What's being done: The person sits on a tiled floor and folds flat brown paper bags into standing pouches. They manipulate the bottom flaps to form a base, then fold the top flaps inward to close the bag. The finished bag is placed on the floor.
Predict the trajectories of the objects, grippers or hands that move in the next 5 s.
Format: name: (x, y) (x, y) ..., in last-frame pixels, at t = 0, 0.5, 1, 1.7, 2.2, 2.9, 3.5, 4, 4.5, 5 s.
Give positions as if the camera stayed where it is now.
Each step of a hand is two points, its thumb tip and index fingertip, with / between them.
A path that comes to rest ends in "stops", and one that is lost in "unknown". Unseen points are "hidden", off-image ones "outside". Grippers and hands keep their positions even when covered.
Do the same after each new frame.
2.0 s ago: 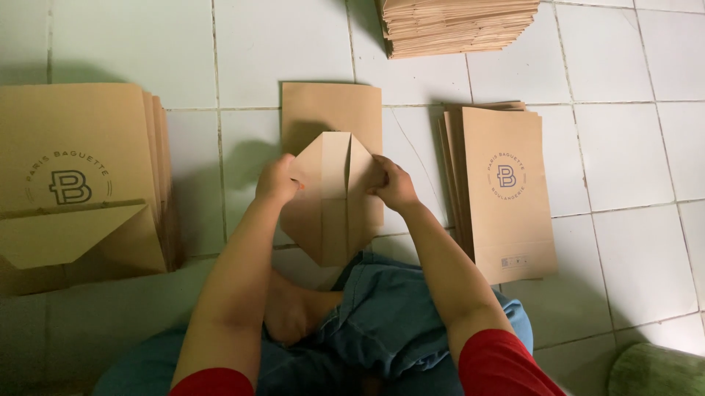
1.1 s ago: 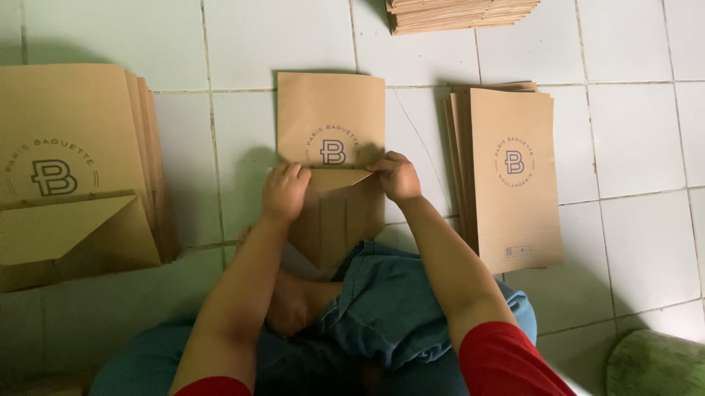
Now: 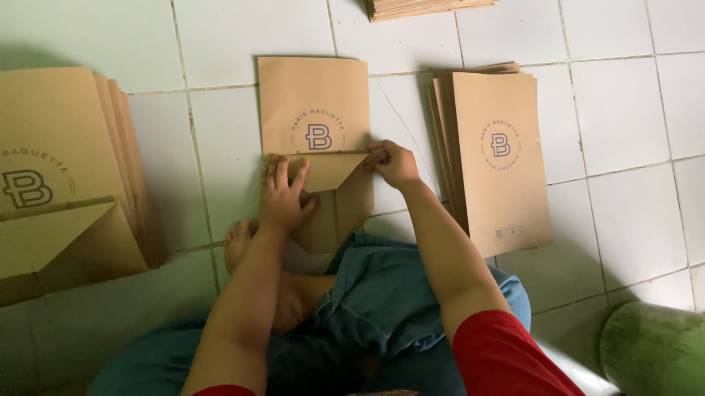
brown paper bag with logo: (316, 148) (318, 148) (313, 147) (304, 141) (300, 141) (304, 145) (311, 149) (307, 155) stops
left hand: (316, 198)/(306, 161) (323, 196)/(304, 160) (340, 222)/(329, 185) (347, 238)/(347, 193) (344, 237)/(344, 193) (282, 159)/(268, 117) (285, 176)/(286, 174) (304, 215)/(303, 181) (306, 194)/(300, 179) (304, 198)/(273, 166)
right hand: (376, 168)/(370, 152) (370, 162)/(370, 159) (350, 192)/(361, 154) (358, 163)/(386, 130) (359, 148)/(399, 127) (361, 149)/(387, 125) (370, 164)/(359, 151) (361, 172)/(358, 159) (348, 174)/(353, 154) (340, 180)/(355, 153)

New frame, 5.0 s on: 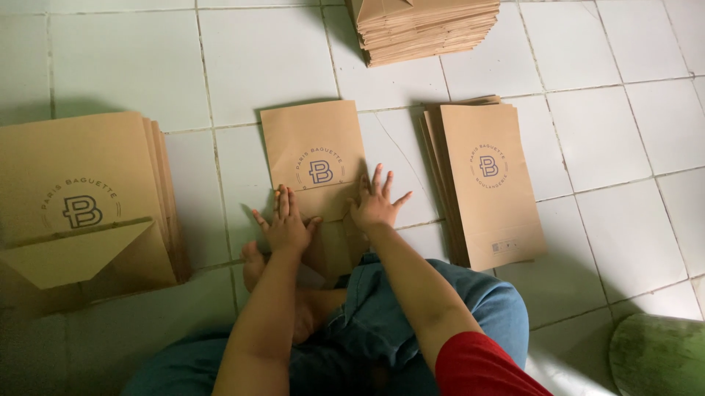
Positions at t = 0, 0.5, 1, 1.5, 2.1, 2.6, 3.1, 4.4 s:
brown paper bag with logo: (318, 181) (322, 180) (321, 177) (317, 173) (323, 174) (323, 181) (321, 170) (320, 153)
left hand: (317, 219)/(289, 191) (320, 219)/(293, 189) (320, 215)/(291, 183) (320, 214)/(288, 182) (326, 212)/(315, 186) (333, 279)/(324, 223) (317, 247)/(325, 223) (306, 224)/(295, 220)
right hand: (350, 200)/(363, 176) (340, 207)/(357, 175) (338, 205)/(352, 171) (330, 214)/(349, 168) (358, 258)/(346, 240) (364, 250)/(344, 227) (367, 240)/(339, 218) (350, 214)/(362, 210)

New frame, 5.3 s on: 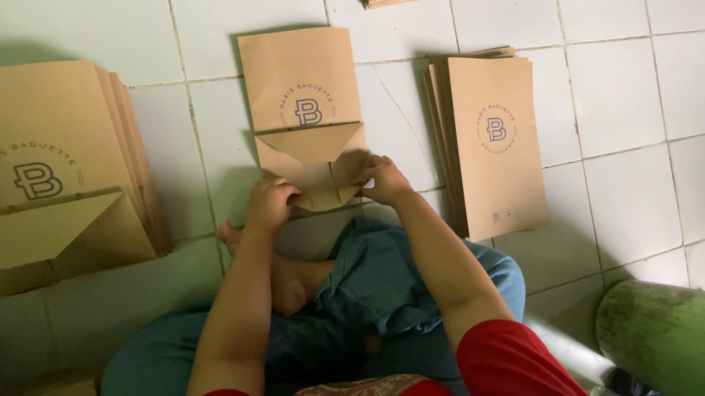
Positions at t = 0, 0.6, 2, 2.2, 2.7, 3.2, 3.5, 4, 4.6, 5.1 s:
left hand: (293, 198)/(297, 193) (292, 208)/(291, 205) (307, 182)/(283, 186) (299, 187)/(291, 157) (329, 209)/(310, 179) (326, 208)/(312, 181) (322, 214)/(310, 181) (315, 162)/(298, 155) (314, 157)/(299, 128) (313, 154)/(262, 126)
right hand: (357, 194)/(360, 184) (348, 206)/(348, 193) (335, 165)/(343, 161) (336, 165)/(345, 159) (332, 160)/(345, 154) (314, 202)/(315, 178) (357, 196)/(362, 182) (352, 181)/(356, 174) (304, 164)/(317, 131) (330, 154)/(365, 121)

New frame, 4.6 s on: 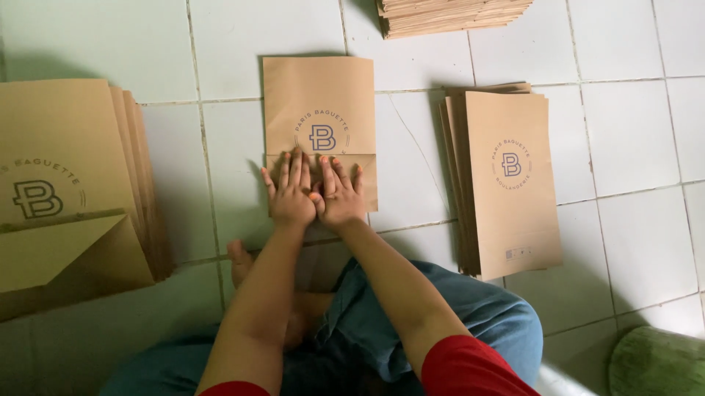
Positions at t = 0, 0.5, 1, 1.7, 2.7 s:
brown paper bag with logo: (321, 135) (319, 134) (303, 144) (116, 144) outside
left hand: (318, 186)/(305, 157) (318, 185)/(267, 155) (294, 189)/(250, 162) (84, 235)/(18, 188) outside
right hand: (307, 194)/(322, 161) (335, 185)/(372, 153) (330, 191)/(371, 159) (191, 203)/(234, 158) (34, 272)/(97, 230)

